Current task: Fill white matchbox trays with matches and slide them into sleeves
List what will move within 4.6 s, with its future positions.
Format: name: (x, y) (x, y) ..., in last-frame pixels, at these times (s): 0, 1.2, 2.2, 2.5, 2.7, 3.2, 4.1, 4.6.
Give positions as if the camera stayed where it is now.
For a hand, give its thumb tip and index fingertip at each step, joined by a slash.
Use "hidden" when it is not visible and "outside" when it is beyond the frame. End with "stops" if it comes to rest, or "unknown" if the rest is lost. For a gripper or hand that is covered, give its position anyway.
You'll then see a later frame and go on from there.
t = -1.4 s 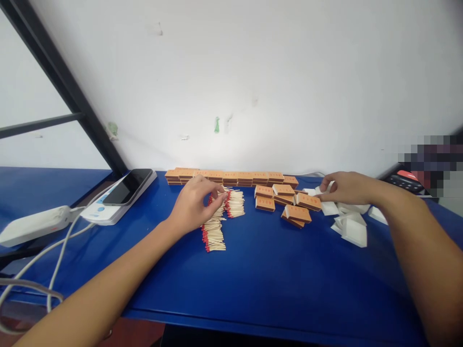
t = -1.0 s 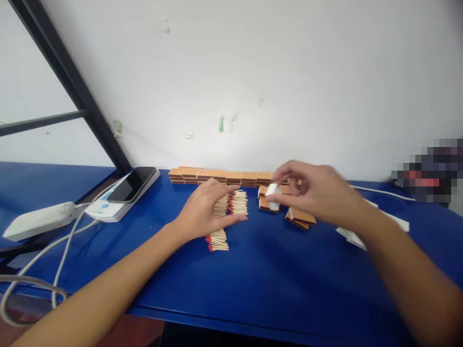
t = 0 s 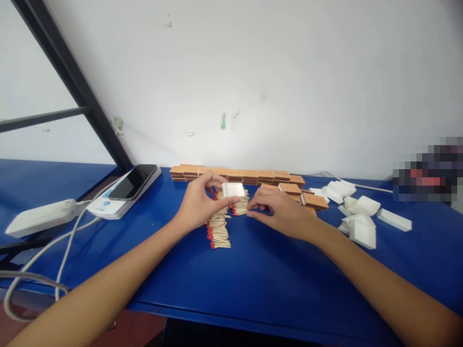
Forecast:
white matchbox tray: (233, 190) (241, 233) (245, 231) stops
left hand: (239, 200)/(226, 185) (235, 244)/(236, 225) (241, 245)/(235, 227) stops
right hand: (250, 213)/(250, 214) (249, 214)/(250, 218) (249, 211)/(251, 214) (248, 213)/(252, 216) (253, 212)/(254, 215) (252, 216)/(253, 219) (253, 219)/(256, 222) (254, 215)/(259, 220)

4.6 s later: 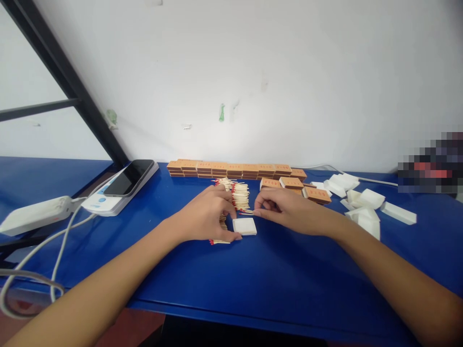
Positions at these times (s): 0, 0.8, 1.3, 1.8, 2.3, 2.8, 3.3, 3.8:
red-tipped match: (246, 213) (245, 231) hidden hidden hidden hidden hidden hidden

